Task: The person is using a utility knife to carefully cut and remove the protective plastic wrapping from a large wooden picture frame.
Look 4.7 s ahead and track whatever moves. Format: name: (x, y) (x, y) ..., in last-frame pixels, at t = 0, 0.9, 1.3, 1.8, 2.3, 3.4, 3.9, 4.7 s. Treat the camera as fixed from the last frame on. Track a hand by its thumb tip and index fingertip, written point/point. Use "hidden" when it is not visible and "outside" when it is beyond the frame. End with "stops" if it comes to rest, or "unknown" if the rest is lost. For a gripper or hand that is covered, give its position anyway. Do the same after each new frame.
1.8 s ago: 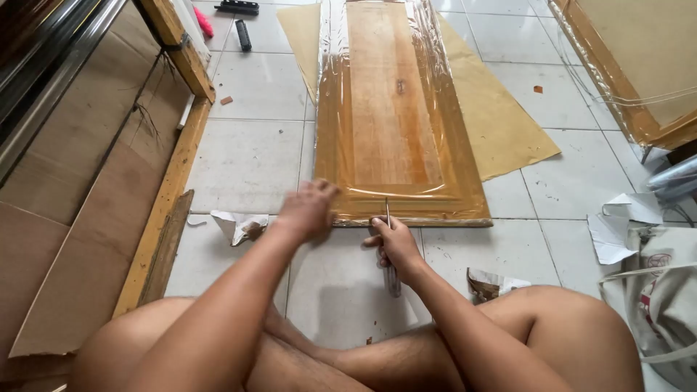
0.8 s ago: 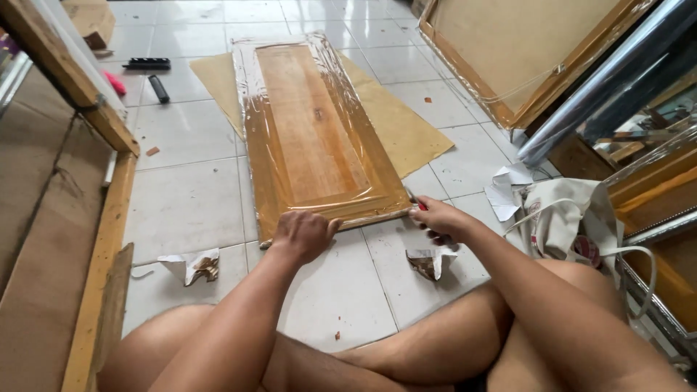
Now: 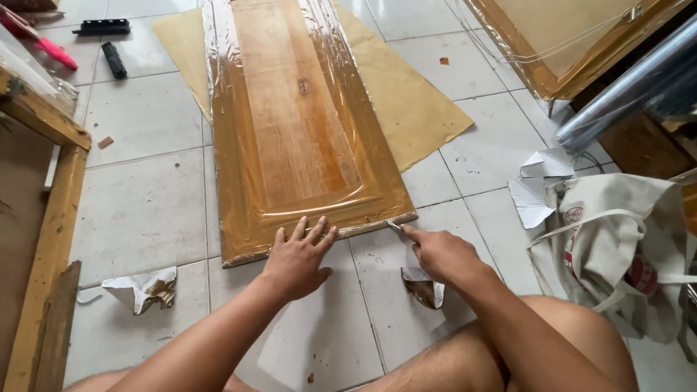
red-handled knife tool: (405, 235) (396, 234) (395, 234) (360, 236) (426, 226) (423, 221) (423, 231) (419, 226)
right hand: (419, 248)/(405, 231) (404, 235)/(413, 245) (397, 239)/(412, 259) (362, 237)/(378, 260) (430, 222)/(442, 240) (422, 216)/(443, 240) (421, 220)/(440, 244) (419, 234)/(423, 235)

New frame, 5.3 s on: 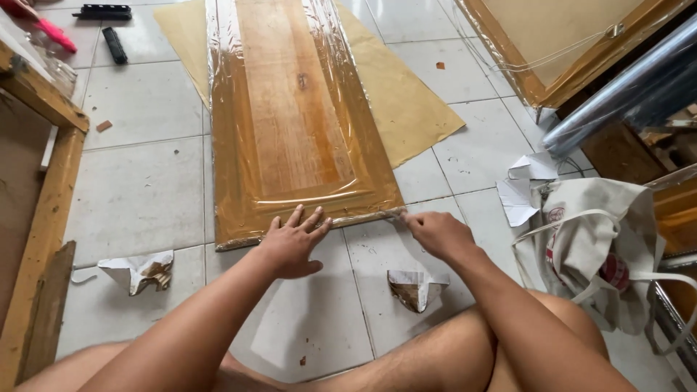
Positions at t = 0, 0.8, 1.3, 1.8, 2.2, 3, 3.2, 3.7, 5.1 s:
red-handled knife tool: (405, 218) (397, 207) (402, 202) (397, 220) (362, 231) (367, 239) (363, 237) (365, 239) (338, 257)
left hand: (320, 266)/(329, 221) (322, 263)/(330, 221) (244, 209)/(208, 207) (295, 230)/(238, 218) (314, 233)/(255, 221) (316, 234)/(256, 221) (317, 234)/(254, 219) (314, 232)/(257, 219) (312, 243)/(267, 222)
right hand: (406, 218)/(414, 239) (385, 174)/(397, 224) (404, 207)/(407, 210) (400, 223)/(401, 223) (364, 233)/(368, 237) (368, 239)/(379, 252) (367, 238)/(380, 260) (361, 236)/(368, 264) (342, 253)/(346, 279)

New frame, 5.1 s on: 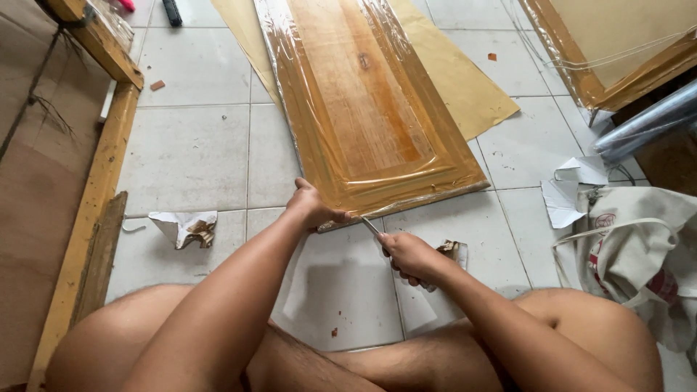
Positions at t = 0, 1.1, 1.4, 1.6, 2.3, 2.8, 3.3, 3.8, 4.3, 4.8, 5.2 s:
red-handled knife tool: (380, 236) (378, 232) (386, 226) (380, 230) (385, 215) (380, 252) (366, 244) (388, 241) (381, 237) (380, 232) (379, 240)
left hand: (353, 220)/(309, 194) (352, 216)/(312, 195) (355, 216)/(311, 193) (353, 216)/(312, 193) (353, 225)/(314, 197) (355, 224)/(316, 200) (365, 224)/(326, 204) (353, 213)/(329, 196) (353, 218)/(329, 202) (349, 223)/(343, 225) (360, 212)/(340, 220)
right hand: (385, 233)/(385, 259) (383, 234)/(389, 255) (389, 229)/(402, 243) (379, 233)/(391, 248) (387, 209)/(380, 229) (381, 245)/(373, 259) (376, 219)/(367, 230) (395, 213)/(393, 229) (385, 237)/(379, 253) (379, 234)/(385, 254) (386, 239)/(388, 264)

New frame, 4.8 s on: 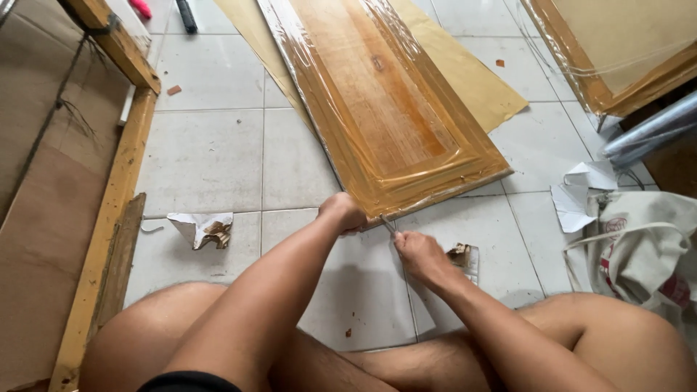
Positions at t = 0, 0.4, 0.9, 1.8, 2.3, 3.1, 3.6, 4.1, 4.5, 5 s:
plastic-wrapped wooden picture frame: (374, 79) (373, 85) (376, 81) (378, 80) (375, 82) (372, 85) (374, 84) (377, 81) (380, 72) (384, 68)
red-handled knife tool: (395, 235) (396, 242) (397, 236) (393, 233) (390, 239) (390, 235) (384, 237) (410, 209) (451, 205) (409, 191)
left hand: (363, 226)/(357, 228) (376, 215)/(356, 223) (379, 214)/(357, 216) (377, 212)/(354, 218) (371, 209)/(350, 211) (369, 209)/(350, 213) (370, 207)/(348, 207) (370, 207)/(350, 212) (353, 203)/(355, 200) (361, 200)/(354, 202)
right hand: (395, 237)/(399, 257) (402, 241)/(405, 267) (405, 237)/(409, 261) (395, 233)/(394, 259) (395, 239)/(394, 269) (394, 235)/(393, 255) (390, 233)/(382, 253) (407, 185)/(406, 208) (436, 207)/(438, 219) (399, 195)/(404, 204)

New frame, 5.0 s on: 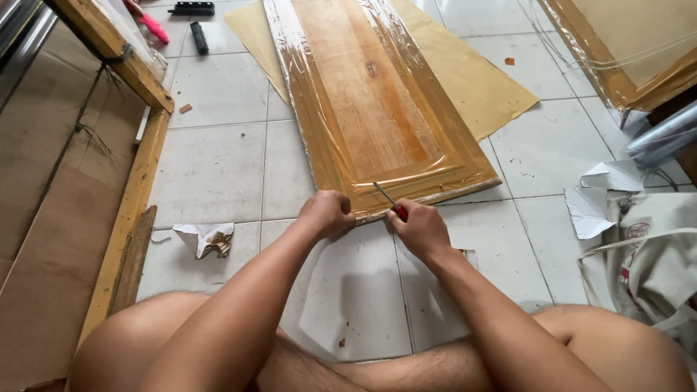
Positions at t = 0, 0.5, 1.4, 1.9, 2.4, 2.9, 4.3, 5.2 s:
red-handled knife tool: (397, 209) (392, 213) (366, 214) (365, 216) (363, 220) (368, 214) (364, 215) (362, 216)
left hand: (352, 219)/(346, 221) (348, 216)/(355, 209) (332, 219)/(313, 209) (346, 227)/(319, 218) stops
right hand: (388, 214)/(394, 223) (387, 222)/(388, 213) (362, 229)/(364, 226) (359, 235)/(365, 237) (359, 238)/(372, 238) (360, 239)/(374, 238) (361, 227)/(363, 224) (358, 230)/(365, 236)

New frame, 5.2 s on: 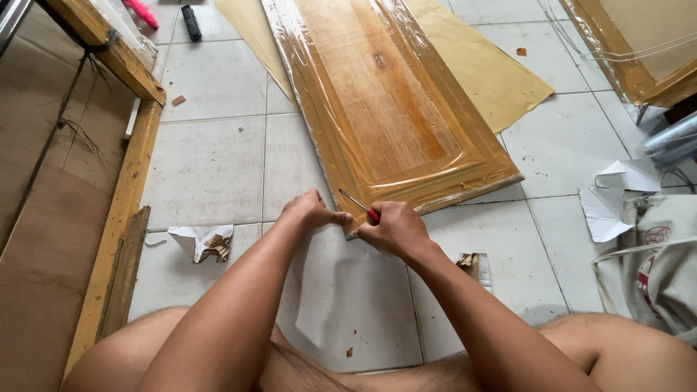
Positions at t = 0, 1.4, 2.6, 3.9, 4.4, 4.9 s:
red-handled knife tool: (370, 215) (369, 215) (363, 210) (389, 210) stops
right hand: (367, 229)/(374, 235) (367, 229)/(375, 235) (351, 223)/(357, 227) (387, 222)/(402, 227) (388, 220)/(396, 226) (384, 224)/(393, 228)

